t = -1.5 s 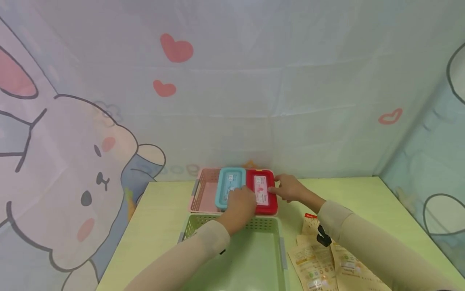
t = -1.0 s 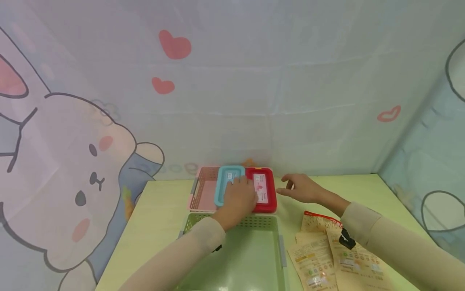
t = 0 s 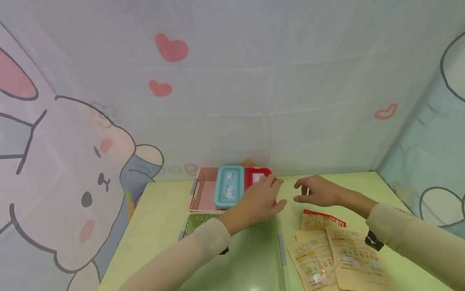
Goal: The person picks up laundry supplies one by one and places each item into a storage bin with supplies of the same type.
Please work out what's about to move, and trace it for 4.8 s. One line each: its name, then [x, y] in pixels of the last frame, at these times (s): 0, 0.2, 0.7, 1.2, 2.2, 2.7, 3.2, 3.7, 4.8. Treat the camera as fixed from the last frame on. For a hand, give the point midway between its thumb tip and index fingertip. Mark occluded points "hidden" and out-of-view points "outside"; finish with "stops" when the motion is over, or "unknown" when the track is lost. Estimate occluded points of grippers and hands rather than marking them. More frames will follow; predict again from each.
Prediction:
left hand: [279, 191] [285, 195] [300, 206] [309, 214] [329, 233] [331, 239] [328, 246] [331, 252] [322, 242]
right hand: [288, 192] [293, 195] [304, 202] [323, 207] [346, 223] [358, 231] [360, 239] stops

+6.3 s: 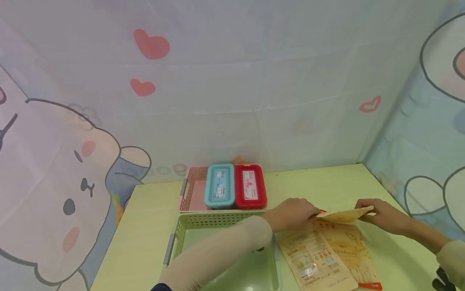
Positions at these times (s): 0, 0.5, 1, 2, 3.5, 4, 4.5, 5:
yellow pouch with red stripe: [344, 215] [337, 204] [332, 191] [313, 172] [278, 174] [267, 175] [261, 179] [256, 188]
left hand: [308, 215] [303, 205] [300, 198] [287, 178] [254, 179] [245, 172] [237, 169] [235, 174]
right hand: [346, 212] [344, 203] [344, 191] [329, 176] [298, 180] [286, 182] [279, 181] [274, 188]

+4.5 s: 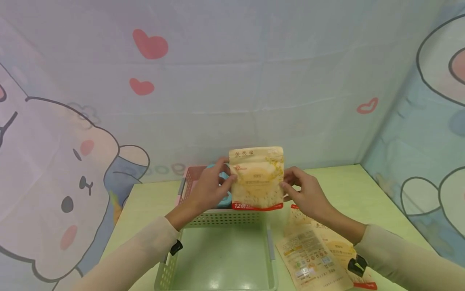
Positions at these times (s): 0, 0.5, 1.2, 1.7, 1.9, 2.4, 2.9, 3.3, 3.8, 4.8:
yellow pouch with red stripe: [257, 179] [252, 187] [240, 194] [233, 200] [229, 201] [220, 211] [212, 225] [206, 235] [205, 243] [205, 257]
left hand: [234, 169] [232, 173] [219, 175] [216, 184] [214, 187] [208, 197] [203, 212] [200, 224] [200, 231] [201, 243]
right hand: [275, 180] [271, 187] [259, 190] [251, 196] [248, 197] [237, 204] [231, 215] [229, 224] [227, 231] [224, 241]

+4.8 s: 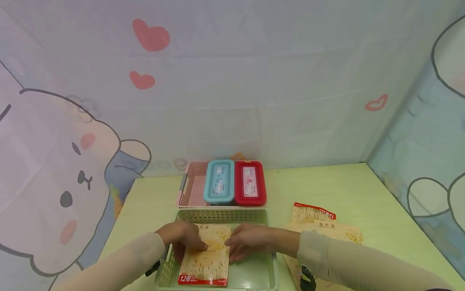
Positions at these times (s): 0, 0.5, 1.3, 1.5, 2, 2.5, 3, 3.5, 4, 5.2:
left hand: [202, 240] [202, 242] [203, 237] [202, 237] [207, 226] [220, 207] [232, 193] [235, 184] [241, 179] [253, 187]
right hand: [225, 239] [226, 238] [227, 239] [227, 241] [233, 233] [240, 216] [244, 203] [251, 192] [257, 186] [271, 186]

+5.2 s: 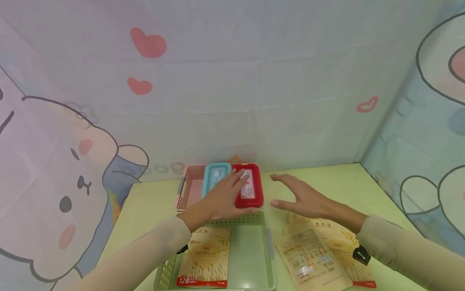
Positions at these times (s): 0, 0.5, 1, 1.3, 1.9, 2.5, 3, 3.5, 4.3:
left hand: [251, 188] [263, 203] [274, 219] [283, 234] [293, 254] [291, 261] [290, 272] stops
right hand: [268, 186] [276, 189] [284, 197] [290, 203] [299, 217] [311, 228] [316, 234] [316, 234] [313, 238]

